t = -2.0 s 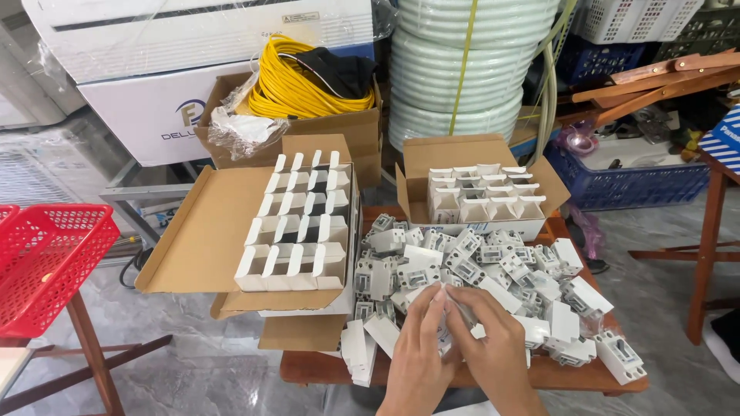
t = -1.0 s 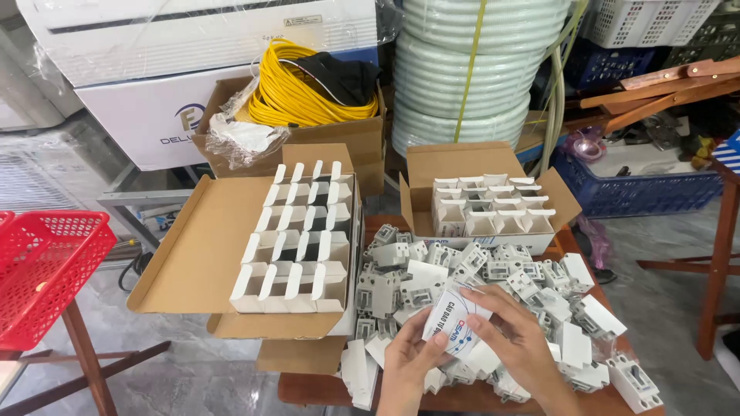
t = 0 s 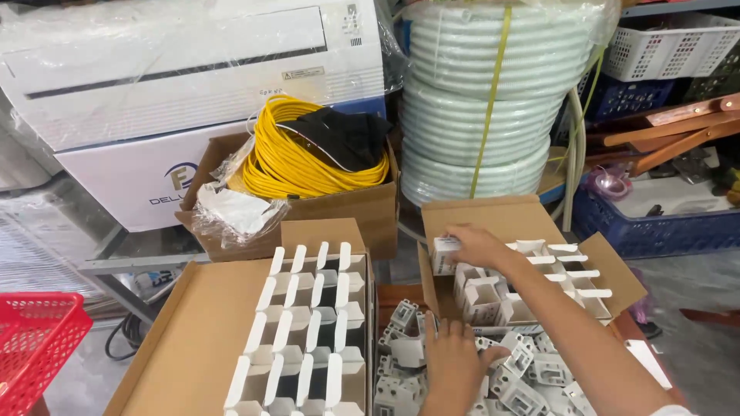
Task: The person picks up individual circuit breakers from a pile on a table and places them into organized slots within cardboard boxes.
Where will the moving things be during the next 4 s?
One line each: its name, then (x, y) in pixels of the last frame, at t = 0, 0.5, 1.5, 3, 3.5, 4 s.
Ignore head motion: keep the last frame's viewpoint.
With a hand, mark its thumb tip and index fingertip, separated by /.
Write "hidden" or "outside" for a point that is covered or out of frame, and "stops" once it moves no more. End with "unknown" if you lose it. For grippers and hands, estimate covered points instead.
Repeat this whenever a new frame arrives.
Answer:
small white printed breaker box: (446, 254) (444, 274) (451, 311) stops
left hand: (510, 347)/(464, 330) (506, 347)/(465, 336) outside outside outside outside
right hand: (445, 262)/(443, 240) (445, 262)/(446, 243) outside/(463, 387) outside outside outside

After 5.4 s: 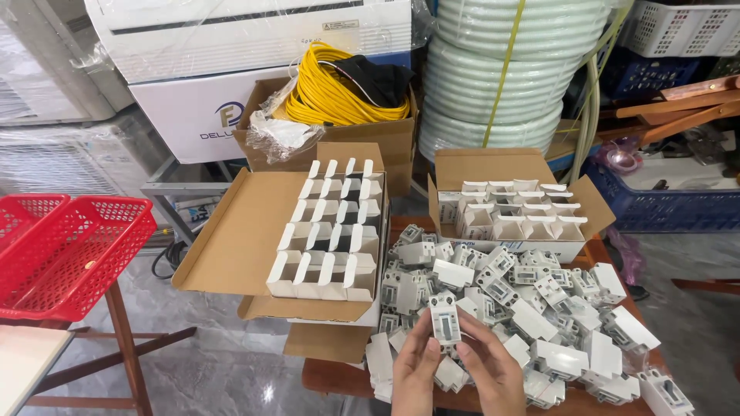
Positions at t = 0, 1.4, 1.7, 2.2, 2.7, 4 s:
left hand: (439, 341)/(429, 312) (449, 349)/(433, 310) (445, 348)/(428, 310) (454, 352)/(440, 314) (451, 354)/(445, 320) (443, 348)/(439, 317)
right hand: (460, 347)/(457, 322) (489, 336)/(481, 321) (482, 342)/(479, 320) (471, 345)/(479, 316) (474, 343)/(472, 310) (477, 347)/(471, 322)

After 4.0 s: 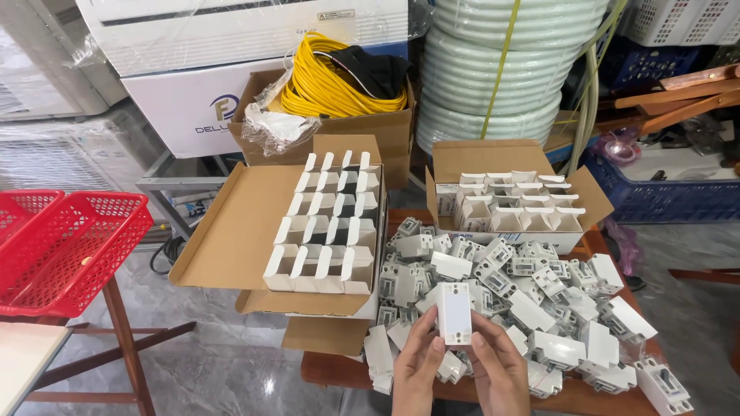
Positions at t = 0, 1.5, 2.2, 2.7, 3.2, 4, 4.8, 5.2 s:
white circuit breaker: (454, 313) (456, 313) (462, 318) (464, 321) (462, 318) (456, 314) (450, 320) (454, 328)
left hand: (442, 339)/(437, 308) (448, 340)/(433, 307) (453, 342)/(450, 309) (445, 340)/(449, 314) (446, 340)/(450, 314) (448, 340)/(444, 312) (446, 348)/(435, 311) (447, 353)/(440, 314)
right hand: (475, 338)/(470, 313) (473, 337)/(473, 304) (481, 333)/(470, 312) (484, 333)/(473, 318) (482, 333)/(471, 313) (471, 341)/(468, 312) (462, 349)/(461, 319) (463, 348)/(462, 321)

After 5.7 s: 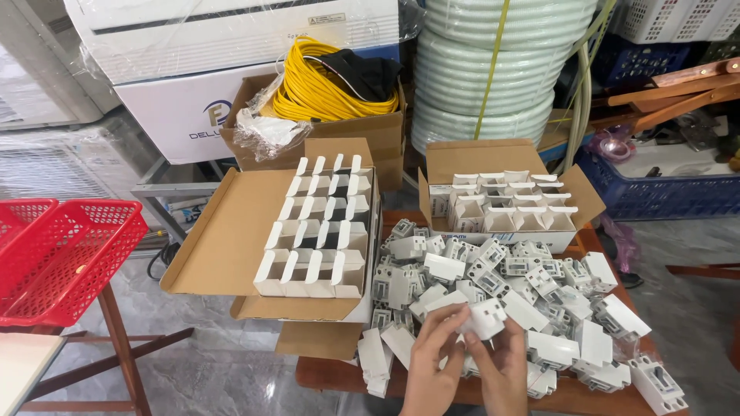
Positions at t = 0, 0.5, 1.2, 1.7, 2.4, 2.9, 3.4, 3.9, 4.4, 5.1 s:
white circuit breaker: (484, 319) (526, 330) (527, 330) (483, 274) (464, 269) (465, 272) (460, 271) (460, 270) (468, 268) (470, 281)
small white printed breaker box: (468, 215) (473, 211) (467, 240) (462, 293) (452, 288) (453, 290) (451, 290) (452, 290) (459, 291) (459, 301)
left hand: (460, 342)/(470, 309) (487, 223)/(479, 222) (488, 247)/(461, 221) (484, 302)/(462, 265) (475, 307)/(451, 258) (477, 305)/(451, 258) (474, 308)/(445, 257) (458, 303)/(451, 264) (461, 305)/(457, 267) (467, 320)/(453, 274)
right hand: (470, 338)/(487, 309) (524, 337)/(543, 322) (525, 345)/(550, 324) (478, 289)/(501, 267) (464, 292)/(480, 263) (468, 288)/(480, 258) (459, 290)/(470, 263) (458, 286)/(470, 265) (463, 283)/(474, 270) (470, 286)/(477, 268)

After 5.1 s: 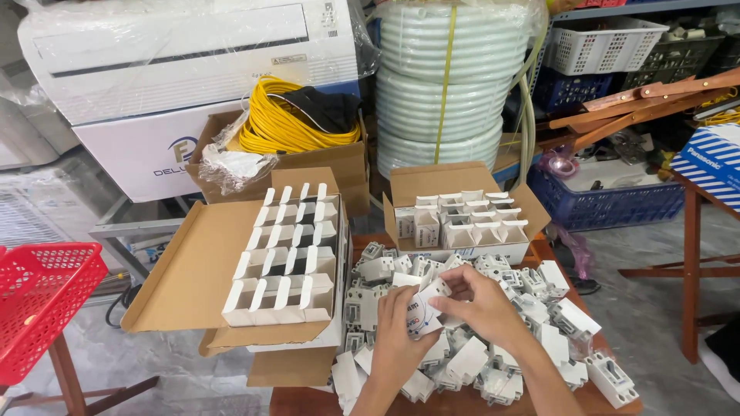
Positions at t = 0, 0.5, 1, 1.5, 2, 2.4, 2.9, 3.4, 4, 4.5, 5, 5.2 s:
white circuit breaker: (435, 294) (437, 304) (434, 306) (440, 325) (437, 325) (405, 317) stops
small white printed breaker box: (424, 312) (425, 316) (422, 320) (425, 337) (427, 333) (406, 327) (407, 329) (405, 331) (407, 331) (413, 333) (414, 336) (408, 333)
small clear plastic packet: hidden hidden hidden hidden hidden hidden hidden (521, 302) (504, 283) (472, 275) (430, 292) (417, 298)
left hand: (435, 331)/(419, 288) (441, 336)/(418, 293) (446, 342)/(421, 299) (452, 375)/(439, 315) (449, 363)/(432, 317) (427, 342)/(391, 306) (425, 339)/(401, 316) (422, 338)/(400, 320) (422, 338)/(397, 315) stops
right hand: (434, 298)/(441, 281) (453, 288)/(452, 269) (444, 306)/(428, 282) (447, 348)/(438, 317) (459, 325)/(446, 291) (525, 301)/(528, 310) (501, 313)/(513, 325) (511, 303)/(514, 309) (517, 281)/(515, 283) (469, 272)/(466, 268) (437, 291)/(416, 290) (430, 304)/(425, 299)

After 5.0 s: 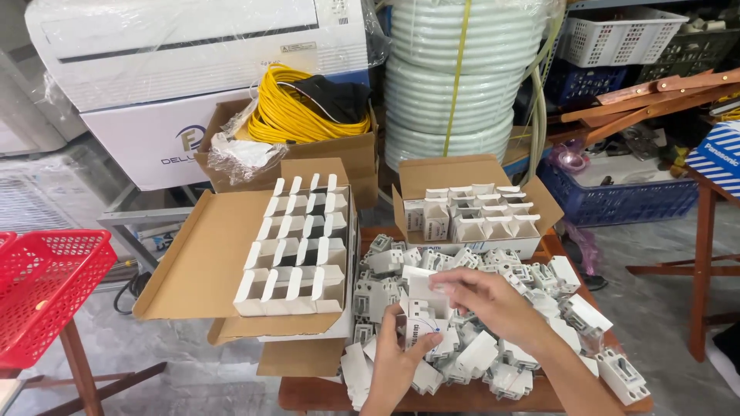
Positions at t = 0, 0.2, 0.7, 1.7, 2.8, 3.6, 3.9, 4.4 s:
small white printed breaker box: (424, 328) (419, 326) (413, 323) (425, 326) (435, 244) (420, 208) (420, 208) (420, 230)
small clear plastic packet: (443, 285) (429, 291) (418, 286) hidden hidden hidden hidden hidden
left hand: (438, 333)/(411, 305) (435, 331)/(410, 303) (424, 327)/(405, 303) (427, 329)/(409, 299) (432, 275)/(412, 242) (451, 258)/(422, 254) stops
right hand: (450, 285)/(428, 283) (442, 297)/(437, 292) (431, 299)/(427, 298) (434, 305)/(437, 292) (437, 248)/(434, 220) (423, 209)/(419, 190) (423, 208)/(418, 194) (422, 224)/(420, 213)

